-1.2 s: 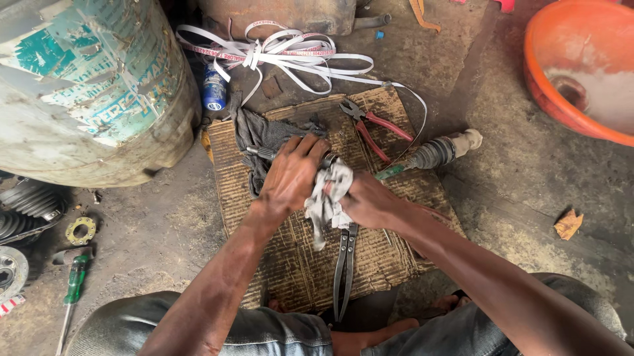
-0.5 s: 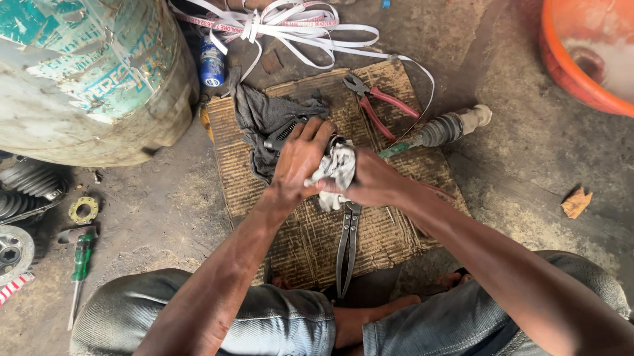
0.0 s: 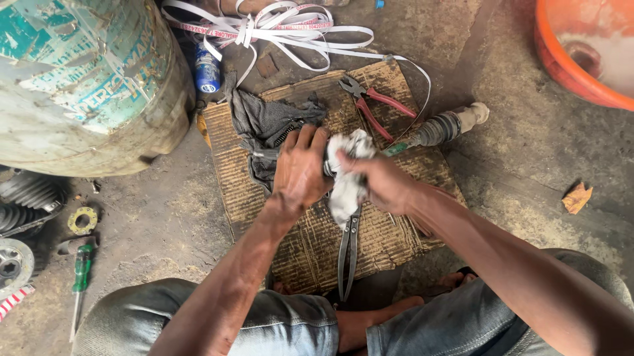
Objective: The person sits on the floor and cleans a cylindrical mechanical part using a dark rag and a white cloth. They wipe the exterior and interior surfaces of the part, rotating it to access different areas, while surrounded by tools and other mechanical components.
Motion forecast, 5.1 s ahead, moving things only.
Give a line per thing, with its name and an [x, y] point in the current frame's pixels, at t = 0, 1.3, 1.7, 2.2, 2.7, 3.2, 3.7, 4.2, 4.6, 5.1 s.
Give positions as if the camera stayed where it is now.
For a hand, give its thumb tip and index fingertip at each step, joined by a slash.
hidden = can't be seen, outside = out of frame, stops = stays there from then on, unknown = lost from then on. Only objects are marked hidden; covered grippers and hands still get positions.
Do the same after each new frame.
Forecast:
cylindrical metal CV joint housing: [323, 162] [314, 153] [317, 153] [319, 149] [330, 165] [323, 157] [332, 170] [310, 146] [301, 132] [332, 147]
stained white cloth: [348, 173] [393, 130] [391, 140] [387, 139] [348, 177] [333, 226] [338, 202] [335, 206] [397, 171] [409, 143]
left hand: [320, 172]/[325, 135] [322, 169]/[323, 129] [329, 168]/[328, 125] [334, 164]/[327, 126] [328, 173]/[351, 145] [344, 167]/[347, 142] [328, 177]/[344, 154] [311, 154]/[335, 132] [307, 149]/[306, 114] [339, 168]/[348, 127]
right hand: [341, 163]/[337, 171] [418, 116]/[391, 114] [415, 107]/[378, 113] [401, 144]/[384, 135] [351, 193]/[357, 173] [342, 194]/[337, 195] [345, 201]/[356, 186] [351, 181]/[335, 179] [415, 172]/[396, 160] [430, 168]/[414, 123]

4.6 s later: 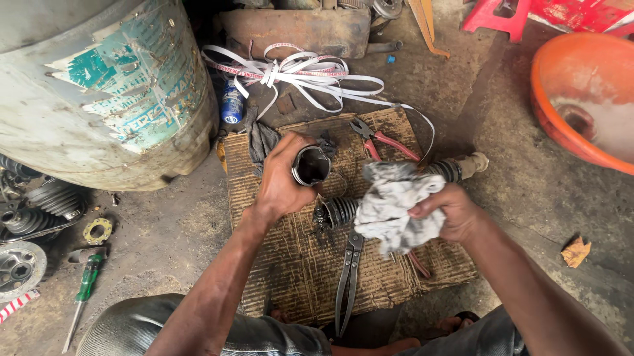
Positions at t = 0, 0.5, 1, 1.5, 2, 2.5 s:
cylindrical metal CV joint housing: [310, 165] [337, 182] [330, 188] [343, 205] [339, 199] [314, 178]
stained white cloth: [397, 208] [409, 182] [365, 205] [349, 233] [342, 251] [387, 192]
left hand: [314, 181]/[316, 149] [343, 202]/[353, 165] [333, 213]/[349, 186] [328, 225]/[349, 195] [323, 216]/[346, 190] [312, 198]/[331, 172]
right hand: [414, 210]/[397, 197] [429, 207]/[415, 164] [377, 238]/[363, 209] [362, 250]/[365, 232] [357, 248]/[357, 236] [387, 211]/[379, 182]

